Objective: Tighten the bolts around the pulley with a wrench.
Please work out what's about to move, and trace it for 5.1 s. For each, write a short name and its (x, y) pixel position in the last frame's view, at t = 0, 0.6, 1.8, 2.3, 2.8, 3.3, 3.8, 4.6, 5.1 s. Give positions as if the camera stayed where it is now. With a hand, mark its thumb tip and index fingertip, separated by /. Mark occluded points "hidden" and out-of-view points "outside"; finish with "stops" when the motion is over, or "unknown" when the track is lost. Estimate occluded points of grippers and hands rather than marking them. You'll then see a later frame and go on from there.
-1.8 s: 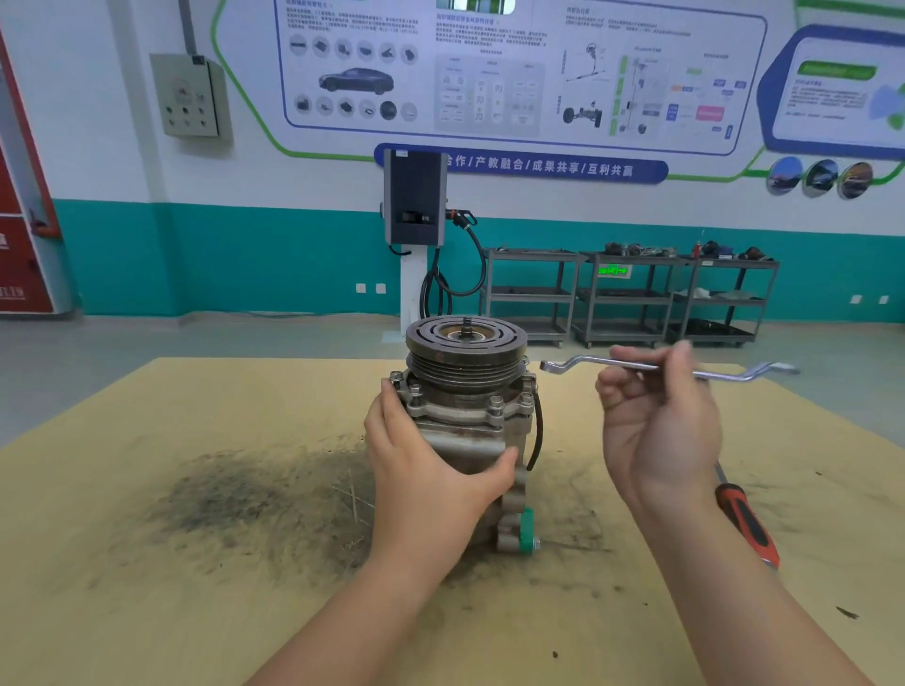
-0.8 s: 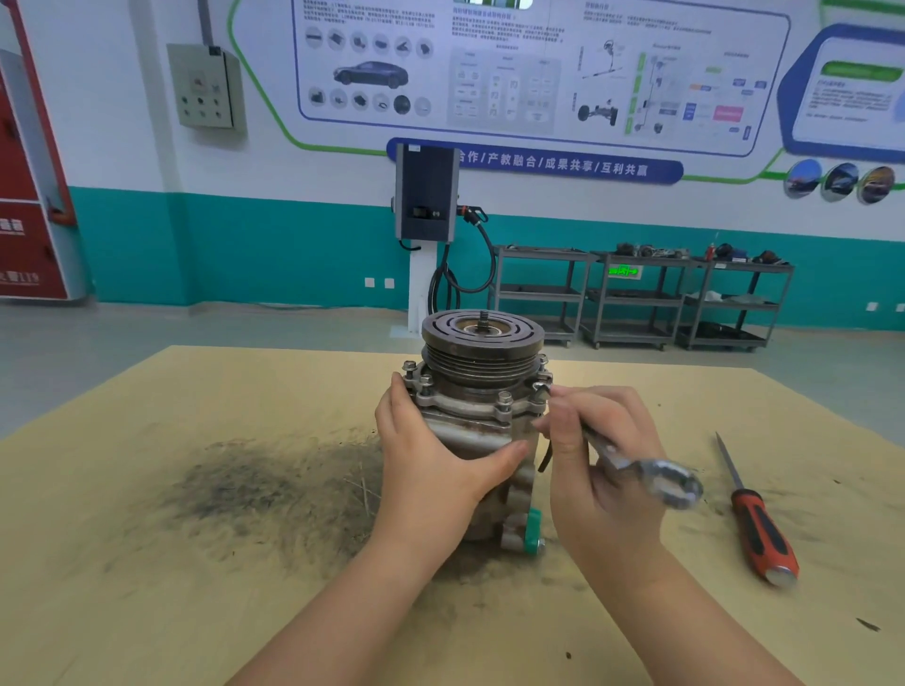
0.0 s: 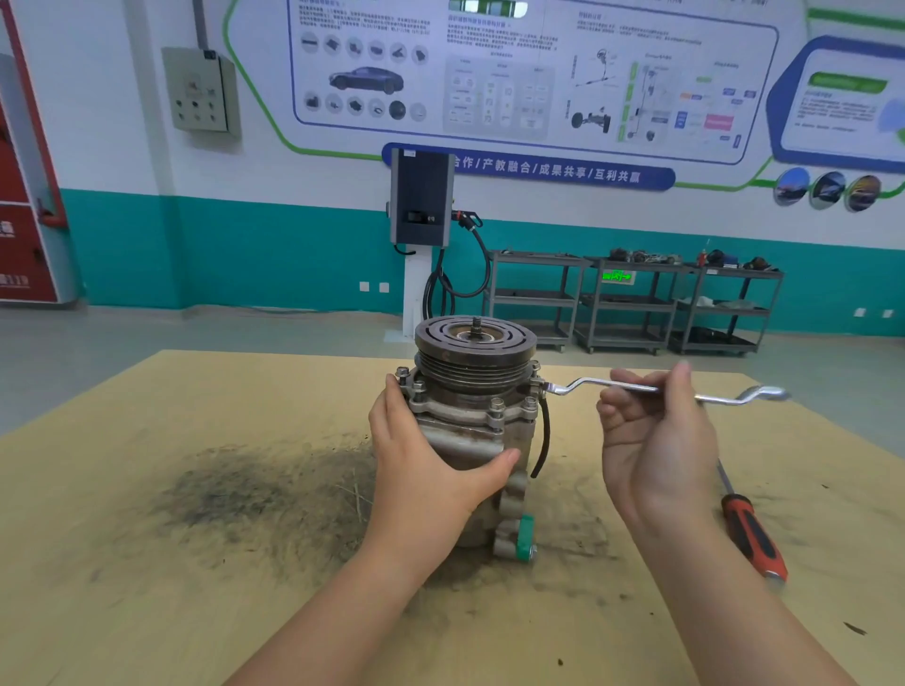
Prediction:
silver offset ring wrench: (665, 392) (568, 466) (599, 452) (643, 401) (525, 410) (525, 393) (527, 393) (653, 382) (650, 404)
left hand: (516, 453)/(396, 359) (527, 455)/(396, 359) (523, 448)/(392, 363) (512, 448)/(406, 362) (472, 435)/(420, 376) (467, 438)/(411, 374) (467, 440)/(411, 381) (508, 438)/(398, 391) (481, 431)/(421, 364)
right hand: (679, 364)/(644, 380) (529, 414)/(519, 425) (559, 401)/(543, 405) (649, 379)/(615, 390) (460, 430)/(518, 344) (462, 414)/(485, 379) (468, 412)/(489, 387) (668, 329)/(636, 378) (654, 357)/(623, 399)

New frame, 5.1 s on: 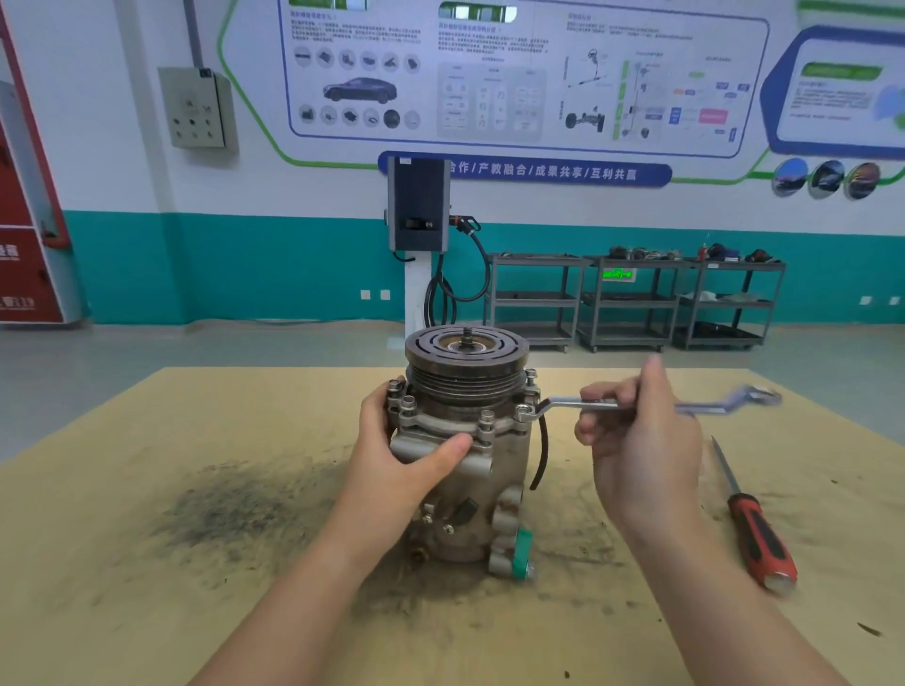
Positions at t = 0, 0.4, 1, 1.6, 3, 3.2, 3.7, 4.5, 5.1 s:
silver offset ring wrench: (648, 407) (436, 475) (640, 389) (638, 391) (654, 379) (632, 378) (573, 471) (630, 400) (641, 395)
left hand: (477, 442)/(416, 375) (475, 450)/(420, 383) (457, 438)/(408, 394) (484, 459)/(416, 375) (479, 457)/(413, 374) (461, 448)/(425, 381) (462, 468)/(413, 387) (475, 485)/(410, 380) (471, 479)/(403, 375)
right hand: (650, 359)/(620, 404) (449, 458)/(439, 436) (630, 389)/(632, 370) (654, 367)/(634, 374) (651, 367)/(643, 357) (623, 367)/(618, 358) (534, 429)/(508, 437) (620, 385)/(607, 386) (628, 379)/(612, 385)

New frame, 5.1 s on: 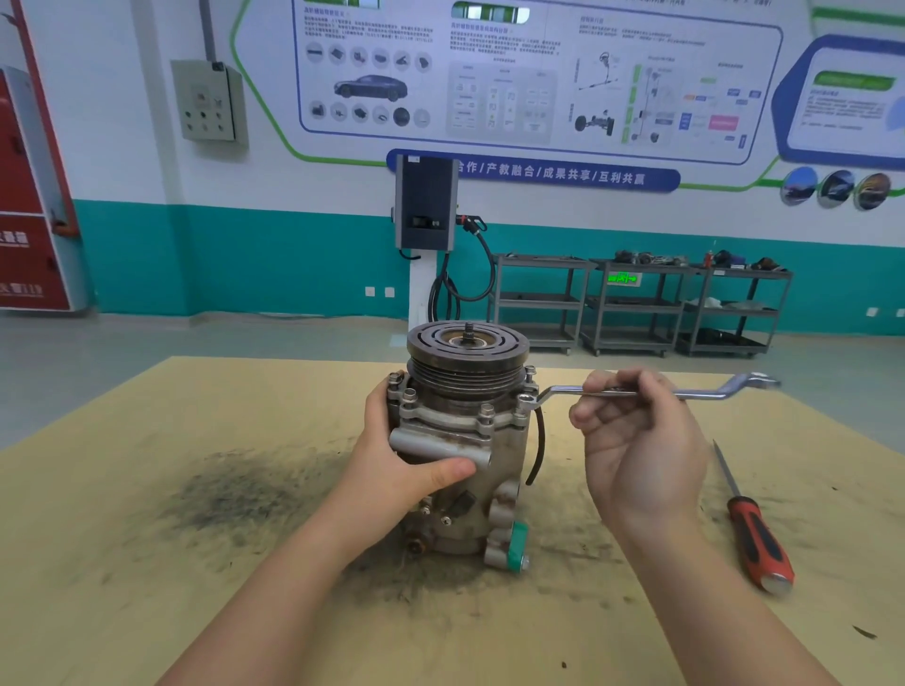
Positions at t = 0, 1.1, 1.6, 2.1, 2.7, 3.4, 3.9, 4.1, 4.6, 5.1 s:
silver offset ring wrench: (646, 393) (644, 387) (673, 431) (660, 398) (718, 402) (657, 391) (596, 472) (702, 405) (683, 447) (708, 408)
metal compressor with pulley: (462, 440) (470, 445) (477, 447) stops
left hand: (476, 471)/(411, 368) (530, 482)/(414, 370) (485, 439)/(401, 348) (480, 443)/(414, 360) (475, 437)/(420, 361) (476, 438)/(417, 356) (475, 441)/(424, 361) (475, 438)/(426, 364) (477, 440)/(420, 358) (475, 436)/(425, 364)
right hand: (633, 377)/(617, 383) (630, 377)/(614, 371) (631, 389)/(622, 376) (659, 370)/(647, 370) (683, 366)/(702, 350) (651, 368)/(647, 372) (534, 418)/(536, 409) (674, 372)/(656, 378) (635, 395)/(611, 395) (666, 379)/(674, 372)

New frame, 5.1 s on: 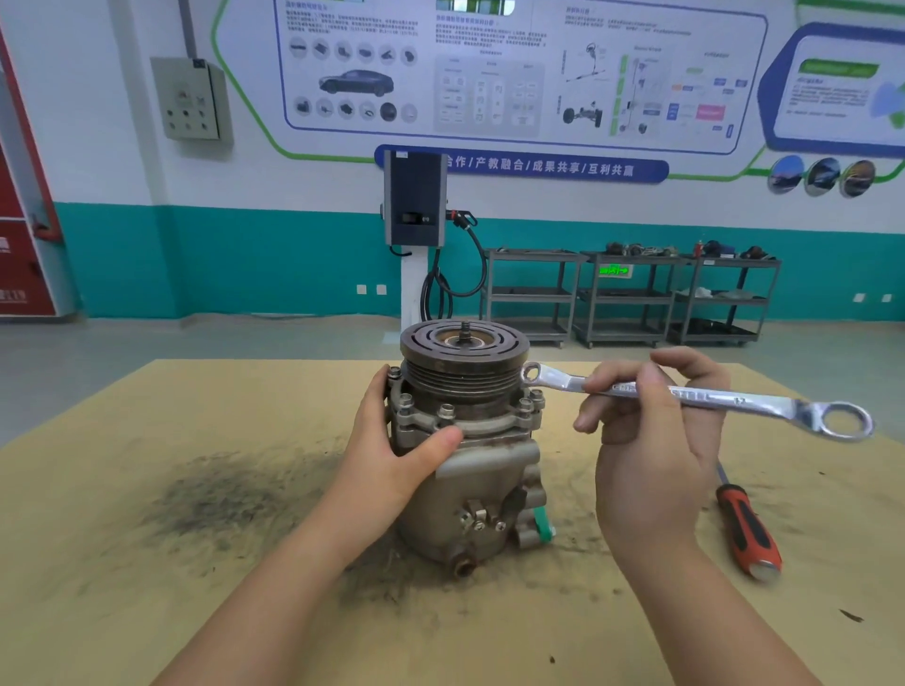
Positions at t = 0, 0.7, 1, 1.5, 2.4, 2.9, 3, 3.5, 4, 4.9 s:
silver offset ring wrench: (690, 396) (620, 351) (640, 376) (669, 401) (625, 389) (613, 382) (635, 381) (521, 477) (632, 382) (649, 428)
right hand: (648, 367)/(655, 360) (619, 349)/(606, 341) (622, 356)/(645, 350) (641, 365)/(642, 366) (612, 380)/(611, 367) (613, 366)/(590, 362) (633, 361)/(604, 360) (490, 428)/(486, 406) (611, 373)/(604, 345) (592, 385)/(566, 381)

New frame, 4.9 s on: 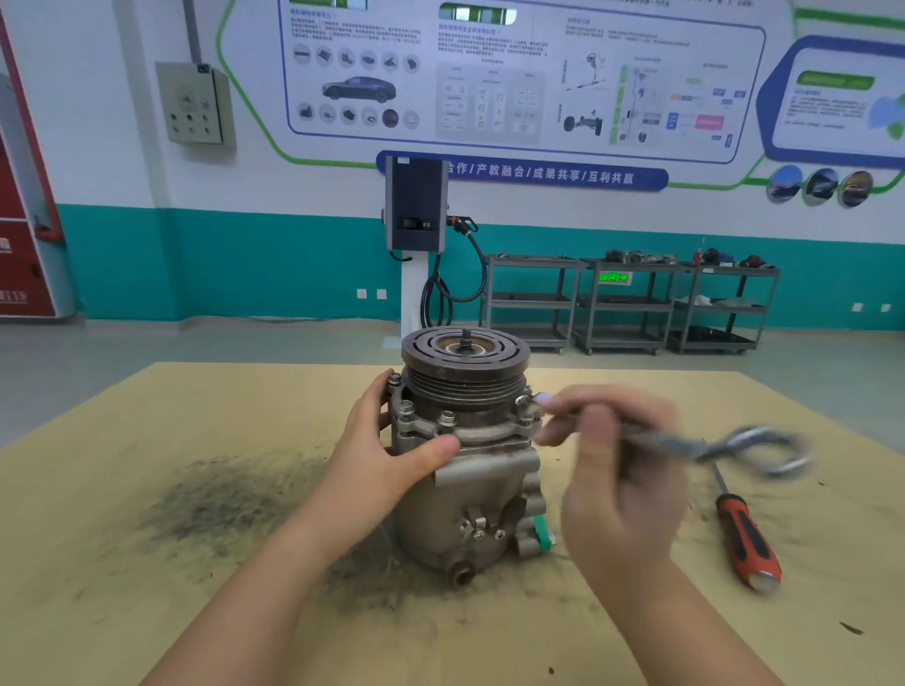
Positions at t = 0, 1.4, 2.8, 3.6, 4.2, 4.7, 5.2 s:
silver offset ring wrench: (651, 438) (654, 398) (628, 400) (558, 503) (648, 410) (646, 483) (602, 481)
right hand: (593, 395)/(567, 391) (630, 381)/(627, 375) (614, 386)/(611, 378) (512, 428)/(508, 437) (614, 393)/(617, 378) (582, 440)/(573, 441) (538, 427)/(516, 434)

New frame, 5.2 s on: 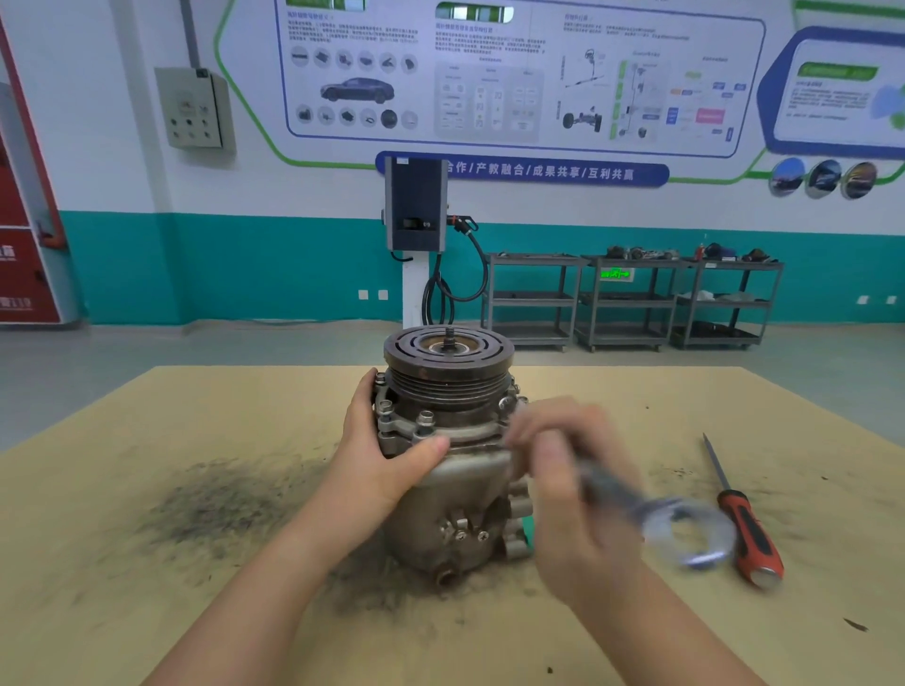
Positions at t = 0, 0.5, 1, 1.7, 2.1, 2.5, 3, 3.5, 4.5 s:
silver offset ring wrench: (594, 478) (619, 407) (648, 464) (682, 417) (625, 401) (631, 391) (618, 407) (587, 518) (624, 395)
right hand: (530, 424)/(507, 432) (607, 394)/(602, 392) (632, 399)/(598, 439) (637, 397)/(635, 373) (606, 394)/(598, 377) (610, 372)/(597, 354) (595, 398)/(614, 376) (541, 430)/(523, 464) (604, 391)/(613, 363)

